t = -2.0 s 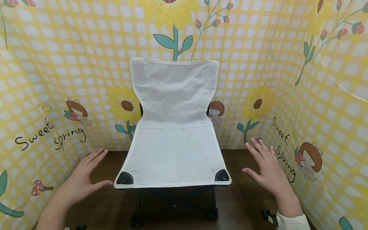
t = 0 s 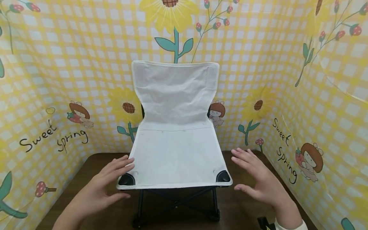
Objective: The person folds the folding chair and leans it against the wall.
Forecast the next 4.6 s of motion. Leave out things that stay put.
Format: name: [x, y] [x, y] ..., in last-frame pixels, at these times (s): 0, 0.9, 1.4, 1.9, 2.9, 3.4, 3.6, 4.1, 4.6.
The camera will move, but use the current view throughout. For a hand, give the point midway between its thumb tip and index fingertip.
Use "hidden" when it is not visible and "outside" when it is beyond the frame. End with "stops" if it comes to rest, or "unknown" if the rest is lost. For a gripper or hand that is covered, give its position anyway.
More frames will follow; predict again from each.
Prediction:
left hand: [125, 180] [130, 188] [131, 188] [132, 186] [131, 183] [133, 179] [135, 177] [136, 176] [137, 173]
right hand: [227, 172] [216, 180] [211, 183] [209, 182] [208, 180] [208, 177] [208, 174] [206, 172] [204, 171]

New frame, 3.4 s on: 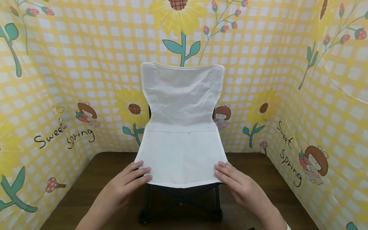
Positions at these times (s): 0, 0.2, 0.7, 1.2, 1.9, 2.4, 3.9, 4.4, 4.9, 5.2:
left hand: [139, 177] [141, 175] [142, 174] [143, 172] [147, 165] [149, 164] [153, 161] stops
right hand: [212, 177] [212, 174] [211, 173] [208, 171] [208, 167] [208, 165] [205, 164] [205, 163] stops

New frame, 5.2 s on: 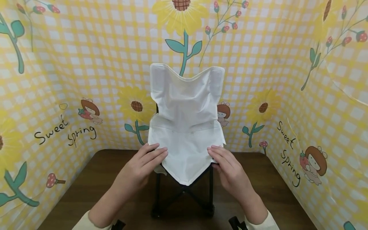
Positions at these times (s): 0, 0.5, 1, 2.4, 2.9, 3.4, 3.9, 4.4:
left hand: [155, 155] [157, 154] [158, 155] [161, 153] [164, 154] [164, 154] [166, 151] [168, 150]
right hand: [204, 157] [205, 157] [208, 154] [206, 151] [208, 152] [207, 151] [204, 148] [201, 146]

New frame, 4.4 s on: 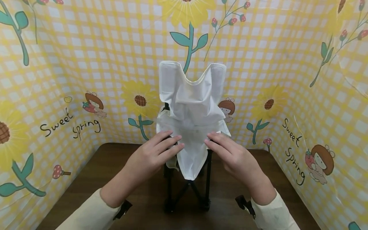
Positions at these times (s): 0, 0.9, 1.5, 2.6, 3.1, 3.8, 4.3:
left hand: [172, 146] [175, 144] [176, 143] [175, 144] [176, 141] [178, 140] [179, 139]
right hand: [205, 143] [201, 143] [198, 142] [195, 142] [192, 140] [189, 139] [188, 139]

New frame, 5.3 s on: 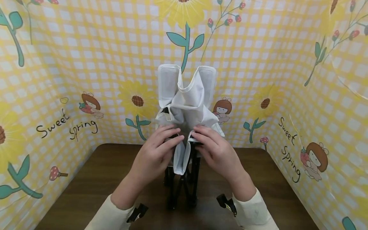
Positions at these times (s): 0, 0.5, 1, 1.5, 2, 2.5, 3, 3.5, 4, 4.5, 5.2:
left hand: [172, 141] [165, 140] [156, 140] [148, 142] [148, 149] [148, 156] [146, 160] [152, 166] [156, 171] [160, 173] [164, 173]
right hand: [187, 141] [194, 141] [203, 140] [212, 143] [216, 147] [215, 151] [212, 154] [208, 158] [202, 162] [197, 166] [193, 169]

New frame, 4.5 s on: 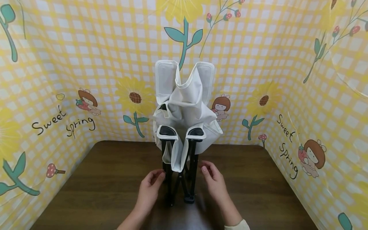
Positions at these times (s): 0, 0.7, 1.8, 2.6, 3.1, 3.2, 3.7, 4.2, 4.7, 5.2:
white folding chair with black frame: [183, 127] [183, 127] [183, 127] [184, 126] [183, 125] [183, 125] [183, 124] [183, 122] [183, 120] [183, 119]
left hand: [158, 170] [162, 171] [165, 172] [165, 174] [165, 172] [165, 172] [165, 171] [165, 168] [165, 166] [165, 163]
right hand: [195, 163] [191, 166] [188, 170] [187, 171] [187, 170] [187, 170] [186, 168] [186, 165] [185, 163] [185, 161]

